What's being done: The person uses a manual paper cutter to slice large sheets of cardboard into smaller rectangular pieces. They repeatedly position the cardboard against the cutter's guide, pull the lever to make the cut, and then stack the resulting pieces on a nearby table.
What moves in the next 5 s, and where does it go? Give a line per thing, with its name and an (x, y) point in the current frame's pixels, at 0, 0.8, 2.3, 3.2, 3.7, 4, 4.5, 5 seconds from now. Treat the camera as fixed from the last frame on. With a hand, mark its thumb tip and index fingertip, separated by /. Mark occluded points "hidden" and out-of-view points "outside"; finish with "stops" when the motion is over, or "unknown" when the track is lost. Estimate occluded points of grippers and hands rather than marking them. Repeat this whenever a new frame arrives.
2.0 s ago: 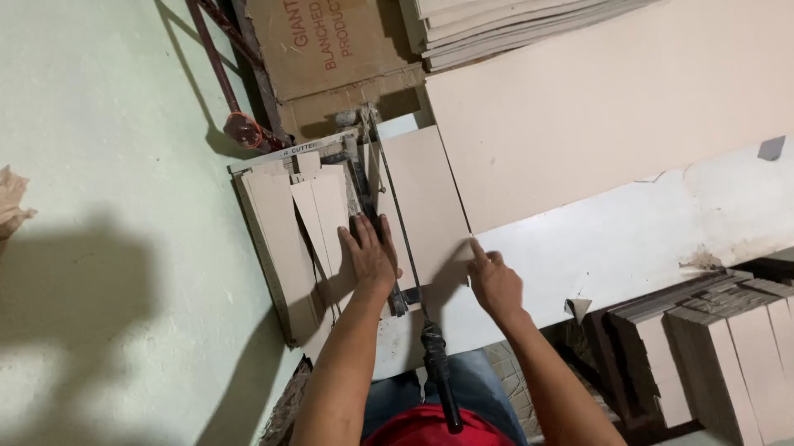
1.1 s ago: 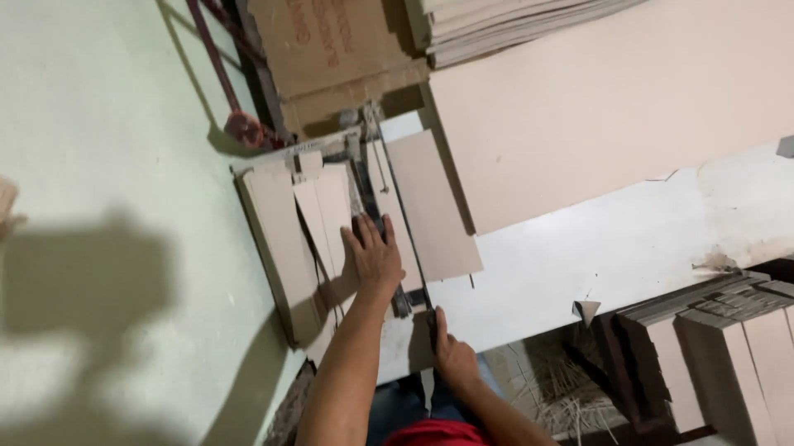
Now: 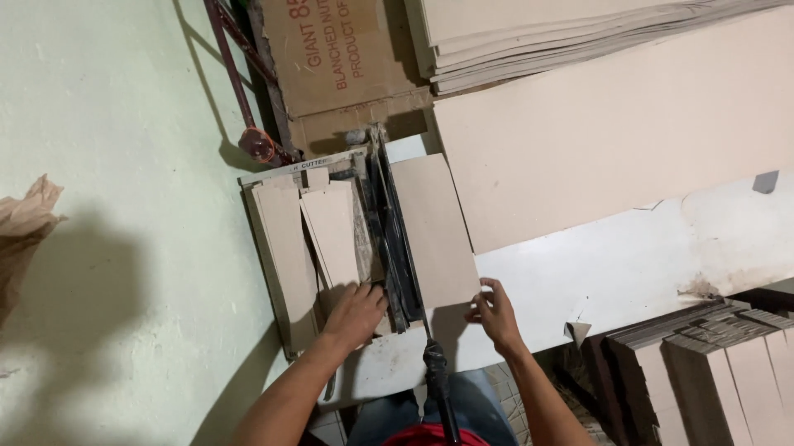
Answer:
paper cutter lever with black handle: (423, 312) (423, 312) (420, 308) (420, 296) (423, 307) stops
small rectangular cardboard sheet: (434, 232) (431, 223) (419, 229) (420, 231) (426, 231) (429, 227) (430, 232) (406, 234)
left hand: (376, 309)/(378, 304) (394, 285)/(389, 275) (391, 286)/(385, 237) (406, 287)/(388, 230) (395, 285)/(417, 242) (405, 332)/(407, 335) (368, 322)/(371, 320) (406, 285)/(388, 248)
right hand: (479, 296)/(478, 282) (473, 278)/(486, 271) (409, 384)/(437, 332) (427, 370)/(435, 330) (414, 384)/(441, 329) (446, 290)/(457, 277) (455, 284)/(456, 278) (430, 277)/(433, 269)

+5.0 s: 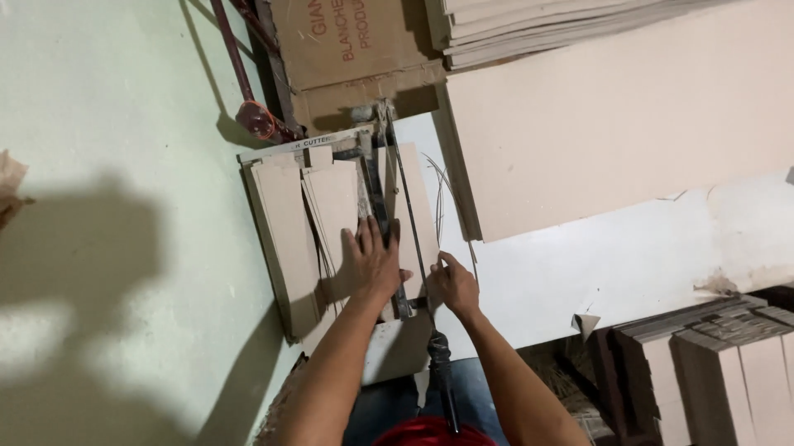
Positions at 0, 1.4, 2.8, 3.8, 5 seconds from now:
paper cutter lever with black handle: (428, 304) (428, 304) (428, 304) (423, 281) (430, 313)
small rectangular cardboard sheet: (412, 219) (426, 219) (402, 225) (402, 226) (372, 245)
left hand: (411, 273)/(393, 233) (394, 257)/(403, 262) (391, 277)/(395, 264) (390, 271)/(392, 220) (373, 325)/(396, 314)
right hand: (436, 264)/(439, 256) (449, 306)/(452, 301) (428, 269)/(418, 245) (426, 369)/(443, 323) (426, 387)/(437, 329)

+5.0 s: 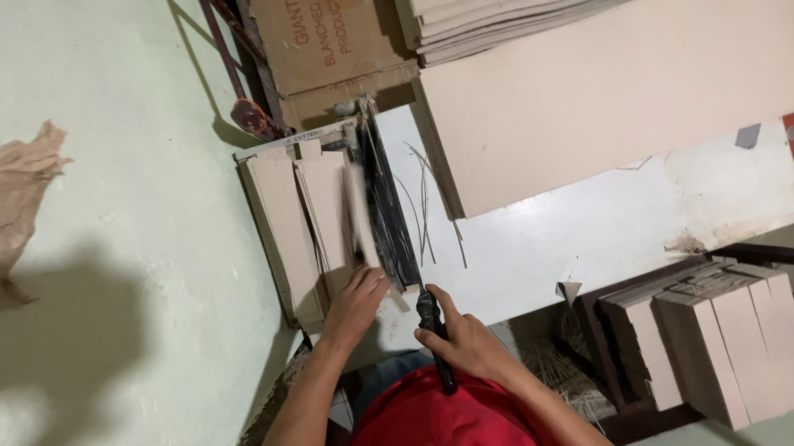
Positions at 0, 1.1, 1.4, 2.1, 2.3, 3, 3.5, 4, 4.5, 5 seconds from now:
bunch of thin cardboard trimmings: (431, 204) (431, 204) (425, 189) (481, 288) (507, 396) (608, 421) hidden hidden hidden hidden
left hand: (368, 297)/(388, 284) (346, 283)/(324, 255) (358, 372)/(344, 348) (340, 383)/(331, 367) (342, 376)/(337, 360) (379, 386)/(370, 368) (372, 377)/(361, 356) (305, 270)/(274, 266) (305, 262)/(279, 259) (309, 264)/(280, 260)
right hand: (417, 332)/(425, 286) (452, 247)/(462, 240) (416, 233)/(442, 212) (502, 328)/(501, 323) (508, 419)/(512, 418) (605, 428)/(616, 424) (574, 334)/(562, 310) (343, 271)/(351, 241) (318, 219)/(344, 212) (294, 222)/(339, 213)

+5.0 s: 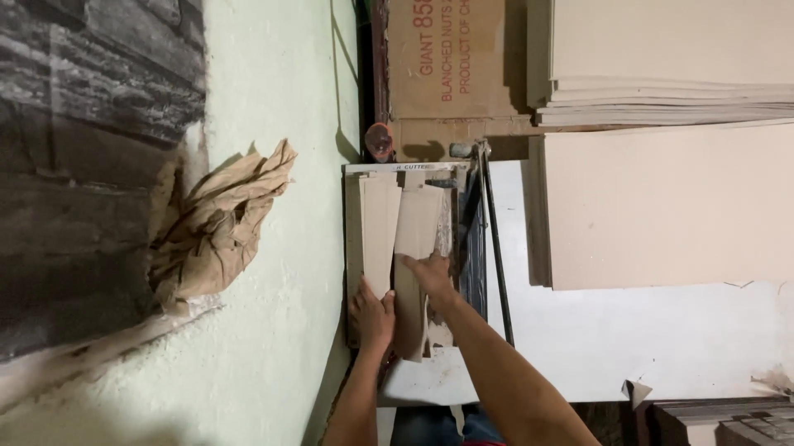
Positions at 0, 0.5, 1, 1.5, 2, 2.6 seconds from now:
stack of cut cardboard strips: (399, 260) (403, 270) (408, 282) (382, 276) (391, 299) (419, 366)
left hand: (389, 294)/(360, 280) (389, 293)/(360, 281) (362, 277)/(365, 280) (377, 264)/(360, 277) (385, 296)/(377, 309) (416, 370)/(403, 365)
right hand: (400, 255)/(434, 254) (404, 263)/(431, 258) (396, 282)/(413, 278) (391, 258)/(412, 264) (394, 283)/(412, 294) (400, 407)/(435, 356)

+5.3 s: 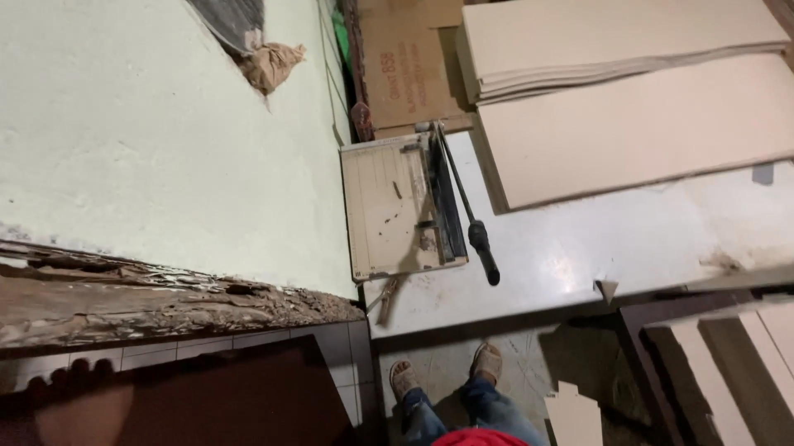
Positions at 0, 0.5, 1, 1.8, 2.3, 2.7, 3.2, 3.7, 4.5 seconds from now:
stack of cut cardboard strips: hidden hidden (620, 394) (567, 263) (558, 256) (556, 247) (552, 252) (558, 254) (629, 229)
left hand: (89, 360)/(81, 382) (250, 411)/(240, 408) (394, 389)/(392, 385) (498, 336)/(496, 327) (563, 281)/(571, 235) (549, 275)/(560, 233) (554, 270)/(560, 234) (559, 270)/(561, 231) (627, 256)/(603, 197)

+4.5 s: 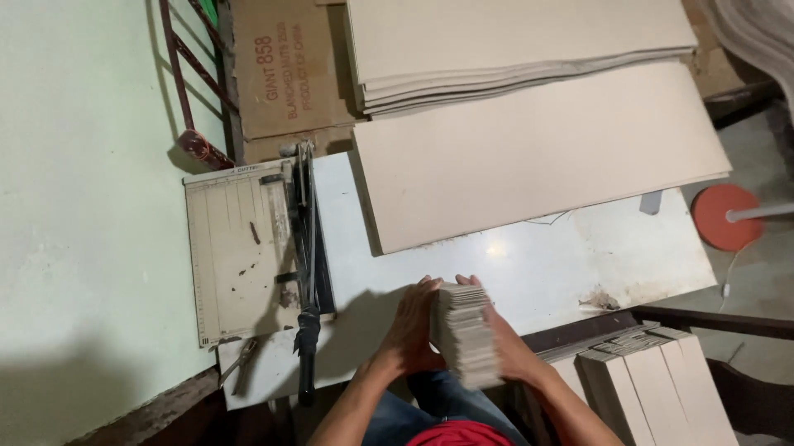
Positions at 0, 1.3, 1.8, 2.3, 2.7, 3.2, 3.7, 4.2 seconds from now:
stack of cut cardboard strips: (464, 328) (449, 298) (434, 286) (436, 278) (442, 290) (449, 288) (454, 294) (455, 302)
left hand: (459, 362)/(440, 287) (442, 327)/(434, 280) (437, 306)/(425, 268) (436, 312)/(426, 271) (436, 311)/(437, 268) (442, 309)/(452, 264) (448, 315)/(450, 269) (457, 343)/(431, 279)
right hand: (456, 363)/(471, 285) (512, 301)/(536, 260) (423, 305)/(437, 267) (437, 300)/(446, 260) (483, 303)/(478, 258) (486, 316)/(483, 266) (496, 315)/(493, 263) (459, 352)/(462, 279)

